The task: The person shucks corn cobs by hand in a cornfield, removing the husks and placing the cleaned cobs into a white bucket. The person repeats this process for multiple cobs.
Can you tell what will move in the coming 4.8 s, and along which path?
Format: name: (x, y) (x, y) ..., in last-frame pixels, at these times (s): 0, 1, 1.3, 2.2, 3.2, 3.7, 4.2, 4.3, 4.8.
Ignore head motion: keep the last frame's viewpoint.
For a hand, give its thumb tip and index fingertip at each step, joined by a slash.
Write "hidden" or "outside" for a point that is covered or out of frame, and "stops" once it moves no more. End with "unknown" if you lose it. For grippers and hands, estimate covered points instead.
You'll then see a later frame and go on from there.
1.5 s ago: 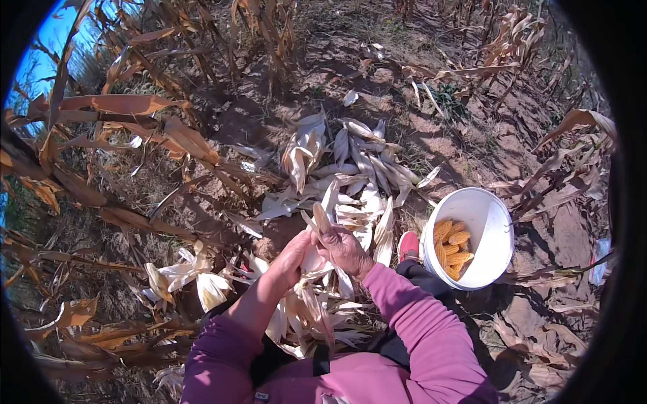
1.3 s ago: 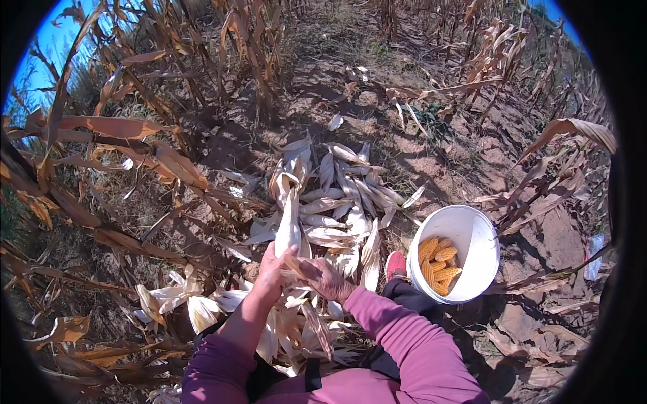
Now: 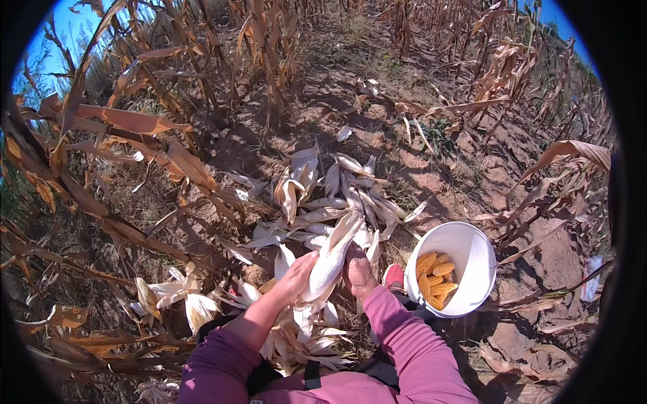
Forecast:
ear of corn: (329, 263) (320, 250) (320, 251) (267, 256) (288, 262) (293, 263) (300, 258) (298, 261) (289, 289)
bunch of pale corn husks: (329, 263) (320, 250) (320, 251) (270, 261) (288, 266) (292, 267) (300, 263) (297, 266) (288, 293)
left hand: (316, 254)/(329, 259) (309, 241)/(318, 242) (318, 246)/(319, 239) (260, 236)/(258, 229) (279, 264)/(282, 247) (298, 274)/(285, 247) (303, 272)/(293, 249) (300, 270)/(296, 254) (284, 261)/(294, 262)
right hand: (345, 244)/(334, 239) (344, 237)/(339, 230) (348, 238)/(339, 236) (290, 343)/(298, 339) (291, 272)/(296, 268) (296, 257)/(304, 252) (302, 256)/(306, 250) (303, 256)/(306, 252) (294, 259)/(299, 254)

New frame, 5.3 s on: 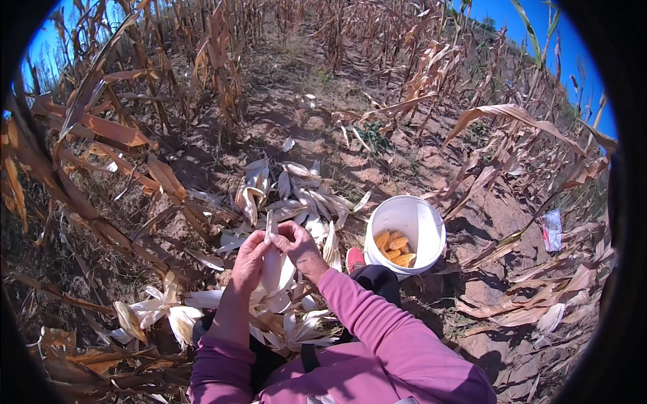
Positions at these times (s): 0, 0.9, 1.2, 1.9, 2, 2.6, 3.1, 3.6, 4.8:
ear of corn: (273, 261) (272, 259) (250, 252) (252, 256) (255, 253) (274, 248) (289, 241) (311, 227) (289, 256)
bunch of pale corn husks: (273, 266) (272, 262) (251, 256) (253, 261) (255, 258) (275, 251) (283, 251) (301, 241) (290, 259)
left hand: (268, 238)/(273, 239) (258, 230)/(260, 232) (227, 223)/(230, 225) (237, 228)/(241, 229) (238, 227)/(245, 225) (267, 233)/(265, 236) (260, 226)/(266, 226) (286, 250)/(282, 255) (282, 245)/(282, 240)
right hand: (270, 236)/(272, 232) (272, 231)/(273, 233) (262, 269)/(266, 271) (264, 258)/(264, 242) (262, 274)/(261, 262) (270, 272)/(277, 247) (284, 253)/(284, 240) (313, 219)/(312, 217) (290, 246)/(287, 239)

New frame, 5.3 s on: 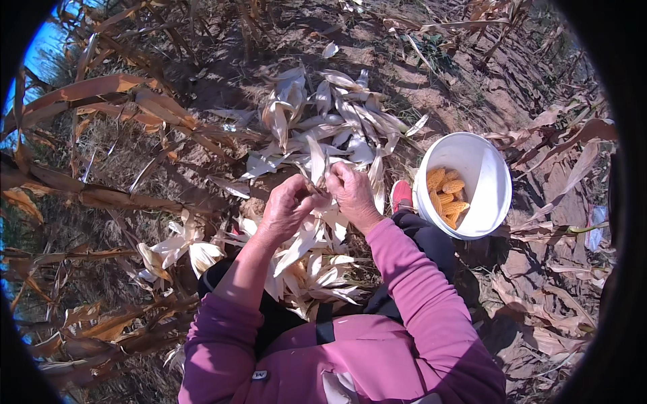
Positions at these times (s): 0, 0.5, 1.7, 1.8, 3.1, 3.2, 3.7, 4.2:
ear of corn: (317, 196) (319, 184) (307, 177) (310, 179) (310, 189) (311, 194) (315, 203) (294, 183)
bunch of pale corn husks: (316, 204) (325, 199) (292, 201) (297, 203) (296, 208) (301, 214) (304, 225) (303, 215)
left hand: (310, 197)/(314, 188) (269, 167)/(272, 168) (266, 167)/(270, 181) (274, 174)/(275, 191) (311, 205)/(303, 176) (311, 211)/(307, 181) (314, 221)/(317, 191) (303, 201)/(302, 171)
right hand: (328, 175)/(330, 174) (367, 148)/(360, 149) (306, 191)/(298, 170) (319, 180)/(312, 166) (320, 185)/(332, 171) (320, 190)/(334, 181) (325, 186)/(322, 190) (347, 158)/(349, 161)

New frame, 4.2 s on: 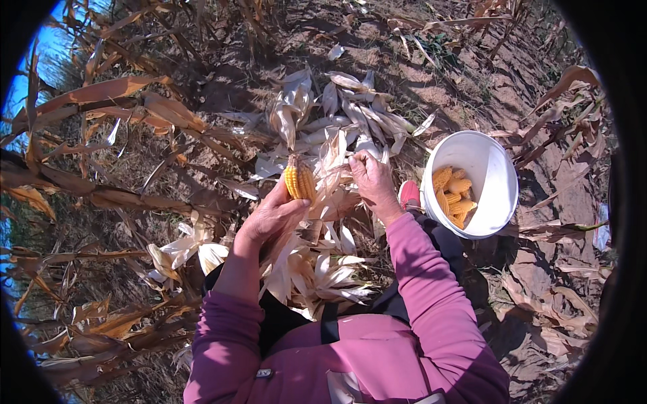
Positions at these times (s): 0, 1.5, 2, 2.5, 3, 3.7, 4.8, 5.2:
ear of corn: (299, 183) (294, 181) (311, 198) (313, 197) (327, 210) (313, 211) (316, 209) (318, 200)
bunch of pale corn husks: (308, 214) (301, 223) (310, 238) (308, 230) (311, 254) (306, 229) (308, 241) (314, 232)
left hand: (308, 201)/(307, 171) (297, 193)/(294, 163) (307, 215)/(307, 175) (313, 217)/(314, 182) (325, 236)/(332, 202) (313, 223)/(313, 198) (323, 232)/(328, 201) (326, 220)/(324, 200)
right hand: (351, 158)/(353, 161) (347, 162)/(350, 153) (321, 200)/(328, 192) (347, 165)/(342, 172) (329, 182)/(336, 187) (322, 193)/(317, 202) (324, 202)/(327, 192) (330, 189)/(336, 185)

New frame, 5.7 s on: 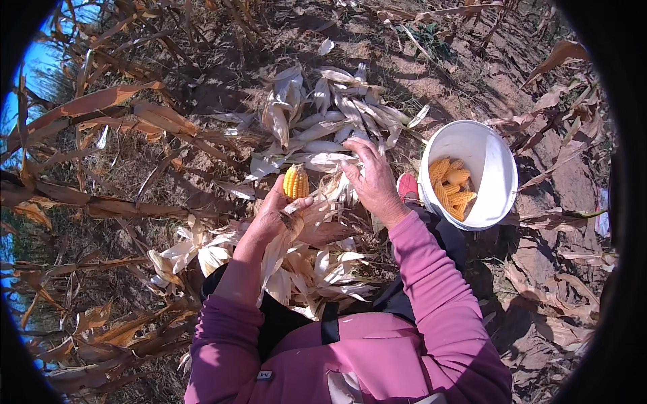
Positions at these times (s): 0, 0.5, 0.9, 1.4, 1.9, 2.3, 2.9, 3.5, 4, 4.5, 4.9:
ear of corn: (296, 185) (299, 185) (307, 179) (317, 167) (286, 180) (288, 186) (278, 184) (315, 169) (322, 173) (320, 179) (313, 180)
bunch of pale corn husks: (303, 220) (302, 228) (307, 220) (324, 205) (317, 216) (315, 224) (301, 233) (294, 237) stops
left hand: (311, 200)/(304, 172) (283, 173)/(303, 177) (279, 170)/(300, 169) (285, 185)/(268, 160) (271, 168)/(275, 169) (271, 168)/(279, 173) (251, 165)/(265, 167) (296, 187)/(289, 180) (275, 167)/(281, 158) (276, 174)/(277, 176) (278, 194)/(272, 170)
right hand: (345, 166)/(349, 146) (306, 203)/(315, 173) (304, 207)/(315, 179) (317, 192)/(329, 160) (309, 210)/(314, 181) (319, 212)/(316, 193) (301, 231)/(308, 209) (337, 168)/(313, 180) (339, 167)/(312, 181) (334, 173)/(312, 189) (321, 183)/(313, 179)

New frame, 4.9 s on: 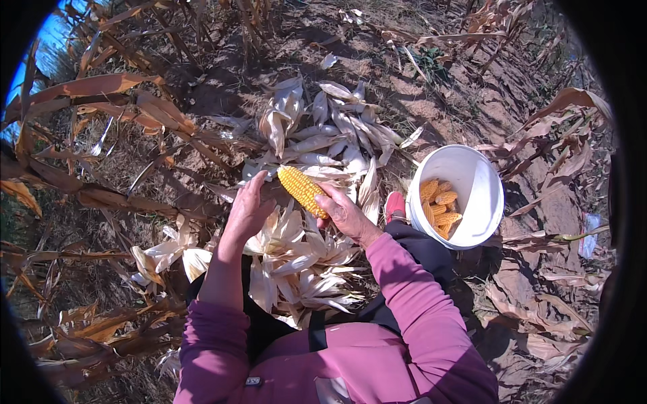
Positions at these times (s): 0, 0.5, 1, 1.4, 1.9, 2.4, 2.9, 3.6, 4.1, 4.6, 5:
ear of corn: (304, 192) (458, 179) (448, 219) stops
bunch of pale corn husks: (279, 244) (279, 244) (279, 244) (279, 244) (279, 244) (279, 244) (279, 244) (279, 244) (279, 272) (280, 279) (280, 279)
left hand: (271, 202)/(267, 179) (293, 222)/(293, 202) (287, 228)/(285, 211) (277, 233)/(274, 215) (265, 277)/(265, 270) (271, 252)/(265, 231) (231, 235)/(224, 220) (255, 317)/(249, 299) (282, 312)/(282, 291) (248, 343)/(244, 334) (199, 309)/(199, 304)
right hand: (317, 195)/(307, 190) (455, 192)/(464, 187) (353, 271)/(356, 269) (350, 266)/(347, 256) (348, 265)/(348, 256) (345, 253)/(343, 238) (341, 226)/(347, 208) (319, 269)/(322, 268) (288, 308)/(292, 304) (342, 257)/(345, 254) (326, 278)/(329, 274)

